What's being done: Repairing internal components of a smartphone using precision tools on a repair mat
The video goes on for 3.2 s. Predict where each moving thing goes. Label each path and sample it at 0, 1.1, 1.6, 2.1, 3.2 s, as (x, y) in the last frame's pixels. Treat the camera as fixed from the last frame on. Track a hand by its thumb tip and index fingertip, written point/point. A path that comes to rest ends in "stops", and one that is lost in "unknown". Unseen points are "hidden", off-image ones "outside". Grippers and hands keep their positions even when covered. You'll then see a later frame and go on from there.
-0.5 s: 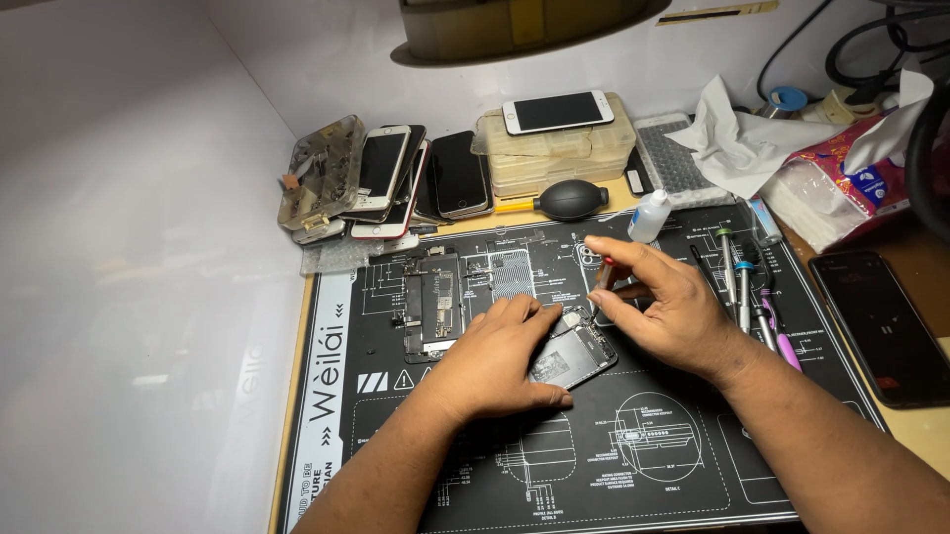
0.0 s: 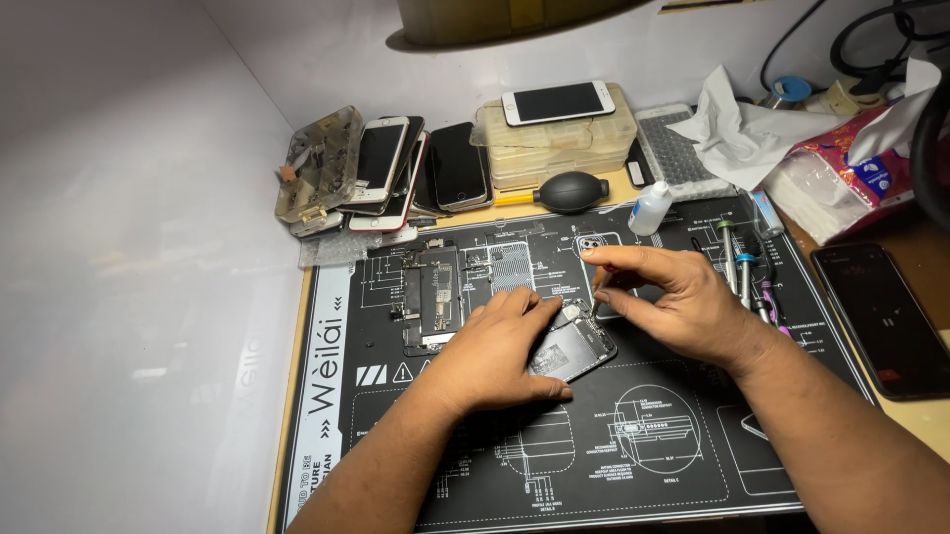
red-capped precision screwdriver: (600, 289) (601, 285) (598, 287) (602, 279) (595, 242)
left hand: (569, 399)/(556, 301) (568, 393)/(581, 340) (568, 395)/(579, 338) (569, 390)/(572, 316) (516, 297)/(544, 277)
right hand: (599, 292)/(585, 251) (602, 303)/(584, 245) (606, 302)/(581, 244) (611, 298)/(594, 233) (580, 257)/(601, 220)

